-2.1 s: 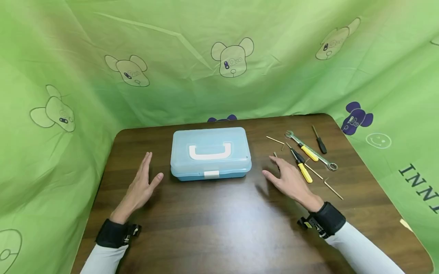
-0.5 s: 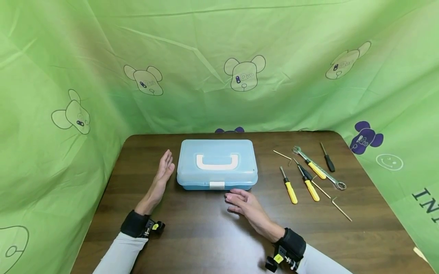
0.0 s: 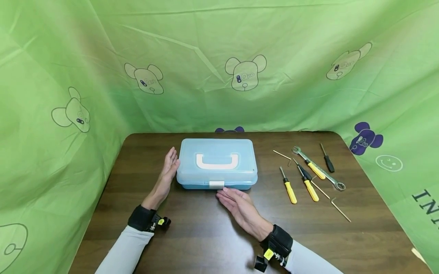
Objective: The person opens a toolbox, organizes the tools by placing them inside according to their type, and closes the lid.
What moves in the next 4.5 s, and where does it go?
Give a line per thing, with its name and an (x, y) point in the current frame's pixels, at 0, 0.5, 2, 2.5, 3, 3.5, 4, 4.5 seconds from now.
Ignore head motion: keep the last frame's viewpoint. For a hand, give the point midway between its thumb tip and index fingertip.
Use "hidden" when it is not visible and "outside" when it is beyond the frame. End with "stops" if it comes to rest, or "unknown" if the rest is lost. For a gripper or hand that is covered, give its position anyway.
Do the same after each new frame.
left hand: (179, 153) (182, 154) (188, 154) stops
right hand: (228, 191) (225, 187) (223, 183) (223, 183) (223, 184) (223, 187) (223, 194) (225, 196)

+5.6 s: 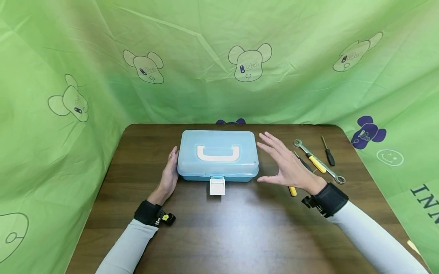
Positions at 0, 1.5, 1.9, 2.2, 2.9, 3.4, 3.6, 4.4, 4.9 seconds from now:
right hand: (263, 163) (248, 162) (248, 155) (249, 146) (250, 127) (252, 112) (252, 110) (253, 99) (257, 107)

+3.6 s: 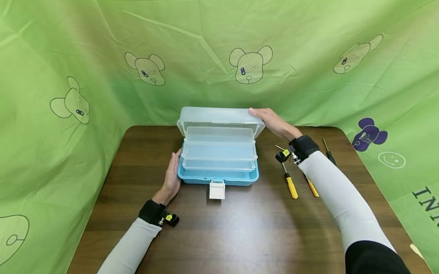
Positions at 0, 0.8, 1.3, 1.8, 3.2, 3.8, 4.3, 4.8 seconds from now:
left hand: (181, 150) (181, 154) (181, 156) (181, 159) (182, 165) (182, 166) unknown
right hand: (253, 111) (254, 101) (257, 109) (258, 115) (256, 130) (255, 130) (256, 131) (266, 132)

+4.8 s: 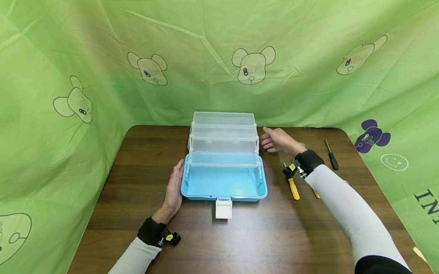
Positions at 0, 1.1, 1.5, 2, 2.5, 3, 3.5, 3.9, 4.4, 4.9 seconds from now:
yellow-handled flathead screwdriver: (292, 182) (292, 182) (292, 182) (292, 182) (291, 182) (289, 182) (295, 177) (296, 164) (271, 153) (248, 148)
right hand: (268, 133) (295, 162) (295, 182) (295, 191) (297, 190) (300, 190) (305, 183) (304, 167) (280, 156) (255, 150)

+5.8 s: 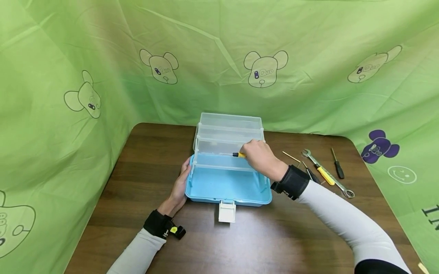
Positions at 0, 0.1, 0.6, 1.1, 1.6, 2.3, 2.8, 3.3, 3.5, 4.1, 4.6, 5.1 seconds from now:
right hand: (252, 155) (253, 156) (252, 155) (251, 155) (258, 152) (293, 151) (309, 164) (318, 179) (320, 182) (322, 190) stops

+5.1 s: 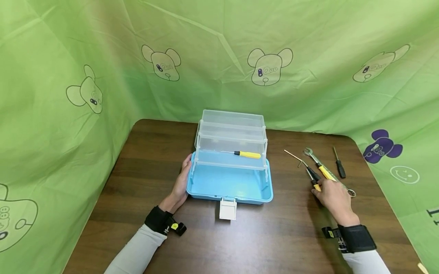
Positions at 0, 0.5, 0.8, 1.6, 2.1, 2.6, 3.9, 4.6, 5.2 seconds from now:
yellow-handled Phillips screwdriver: (316, 186) (315, 187) (316, 188) (315, 189) (315, 189) (315, 188) (310, 176) (299, 166) (280, 159)
right hand: (322, 190) (322, 193) (323, 191) (323, 191) (324, 192) (324, 191) (318, 177) (306, 167) (286, 160)

